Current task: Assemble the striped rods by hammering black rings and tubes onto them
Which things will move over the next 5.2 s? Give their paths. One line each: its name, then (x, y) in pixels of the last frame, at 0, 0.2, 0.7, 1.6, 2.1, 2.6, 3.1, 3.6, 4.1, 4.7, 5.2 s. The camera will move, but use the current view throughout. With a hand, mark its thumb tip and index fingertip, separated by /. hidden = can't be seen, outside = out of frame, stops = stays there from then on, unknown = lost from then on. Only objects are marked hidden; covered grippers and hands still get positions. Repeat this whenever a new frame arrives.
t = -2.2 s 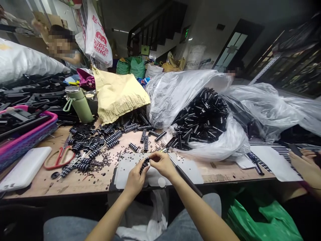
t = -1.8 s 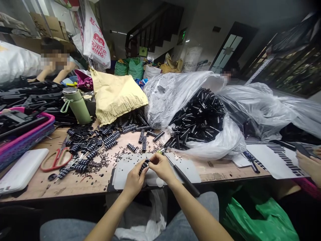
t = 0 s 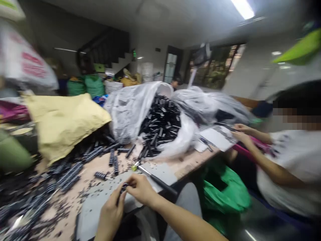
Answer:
hammer with yellow-green head and black grip: (154, 179) (154, 179) (154, 179) (154, 179) (154, 179) (154, 179) (154, 179) (154, 179) (154, 179) (154, 179) (147, 172)
black-and-white striped rod: (121, 193) (120, 190) (116, 181) (118, 181) (118, 182) (112, 184) (110, 188) (108, 190) (110, 202) (112, 200) (122, 190)
black tube: (130, 151) (130, 151) (130, 151) (130, 151) (130, 151) (130, 148) (116, 171) (123, 178) (118, 196) (119, 194) (126, 186)
small black ring: (124, 187) (123, 185) (118, 175) (121, 175) (121, 176) (114, 179) hidden hidden hidden hidden hidden
left hand: (125, 195)/(125, 185) (122, 191)/(124, 180) (119, 178)/(119, 169) (122, 180)/(123, 171) (123, 180)/(122, 169) (114, 186)/(115, 177) (116, 184)/(116, 180) (112, 187)/(112, 177) (108, 182)/(117, 180) (110, 184)/(117, 180) (119, 197)/(125, 186)
right hand: (128, 189)/(125, 187) (125, 185)/(122, 186) (122, 176)/(119, 173) (124, 178)/(123, 176) (126, 177)/(122, 175) (124, 155)/(131, 140) (117, 185)/(117, 165) (117, 196)/(120, 171) (118, 218)/(111, 180) (119, 206)/(114, 179) (154, 176)/(157, 178)

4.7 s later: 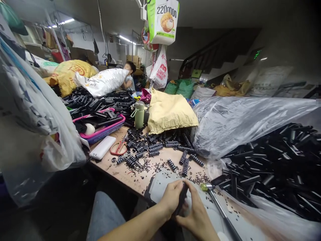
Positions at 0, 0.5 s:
black-and-white striped rod: (179, 198) (187, 198)
black tube: (182, 198) (191, 198)
left hand: (185, 184)/(188, 186) (183, 202)/(191, 197)
right hand: (181, 210)/(186, 182) (235, 231)/(238, 239)

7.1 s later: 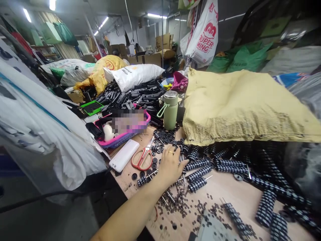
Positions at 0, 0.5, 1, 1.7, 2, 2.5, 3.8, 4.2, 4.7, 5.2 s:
black-and-white striped rod: hidden hidden hidden (156, 140) (159, 140) outside outside outside outside (185, 232)
left hand: (187, 160)/(181, 148) (195, 169)/(188, 152) (221, 151)/(208, 141) (159, 139)/(160, 136) (166, 146)/(164, 139) outside outside outside outside outside/(198, 238)

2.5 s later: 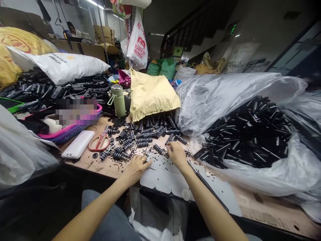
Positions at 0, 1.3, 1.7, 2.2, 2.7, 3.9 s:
black-and-white striped rod: (145, 162) (151, 163) (149, 165) (147, 168) (136, 159) (135, 161)
left hand: (144, 164)/(152, 161) (156, 162)/(157, 157) (154, 165)/(156, 160) (153, 167)/(156, 163) (144, 158)/(142, 158) (141, 161)/(141, 152)
right hand: (168, 145)/(167, 146) (158, 157)/(158, 153) (157, 159)/(157, 155) (156, 162)/(157, 158) (164, 159)/(162, 155) (144, 149)/(145, 147)

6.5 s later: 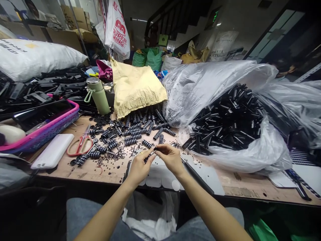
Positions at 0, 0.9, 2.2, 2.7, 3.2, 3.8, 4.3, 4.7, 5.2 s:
black-and-white striped rod: (147, 157) (148, 156) (143, 157) (144, 156) (146, 154) (145, 156) (143, 153) (143, 154) (160, 158)
small black ring: hidden hidden hidden hidden hidden hidden (148, 140) (149, 144) (163, 153)
left hand: (154, 156)/(156, 148) (154, 156)/(156, 149) (148, 156)/(148, 153) (148, 155)/(149, 148) (149, 155)/(149, 148) (149, 155)/(150, 148) (146, 153)/(147, 147) (148, 153)/(148, 145) (163, 159)/(162, 148)
right hand: (156, 152)/(156, 147) (157, 153)/(155, 148) (153, 138)/(154, 138) (150, 151)/(148, 147) (155, 144)/(150, 140) (153, 152)/(147, 148) (149, 141)/(146, 140) (149, 142)/(149, 143) (165, 157)/(162, 153)

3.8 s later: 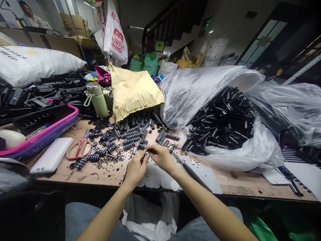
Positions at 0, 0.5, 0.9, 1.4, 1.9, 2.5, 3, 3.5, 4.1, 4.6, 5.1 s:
hammer with yellow-green head and black grip: (188, 169) (188, 169) (188, 169) (188, 169) (188, 169) (188, 169) (188, 169) (189, 171) (188, 182) (191, 187) (183, 182)
black-and-white striped rod: (143, 157) (142, 154) (142, 155) (158, 159) (158, 163) (157, 168) (160, 176) (163, 169) (163, 171) (161, 168) hidden
black tube: hidden hidden hidden hidden (180, 158) (163, 171) (162, 176) (165, 169) (165, 170) (164, 168) hidden
small black ring: hidden (146, 141) (148, 145) (161, 153) hidden hidden hidden hidden hidden hidden hidden
left hand: (148, 156)/(149, 149) (145, 154)/(146, 148) (146, 153)/(146, 147) (162, 159)/(160, 148) unknown
right hand: (151, 152)/(146, 149) (147, 143)/(144, 141) (148, 143)/(147, 145) (163, 157)/(160, 154) (181, 153)/(180, 153) (161, 188)/(167, 152) (161, 191)/(163, 158) (175, 173)/(180, 161) (192, 185)/(192, 196) (191, 194)/(188, 201) (185, 187)/(187, 195)

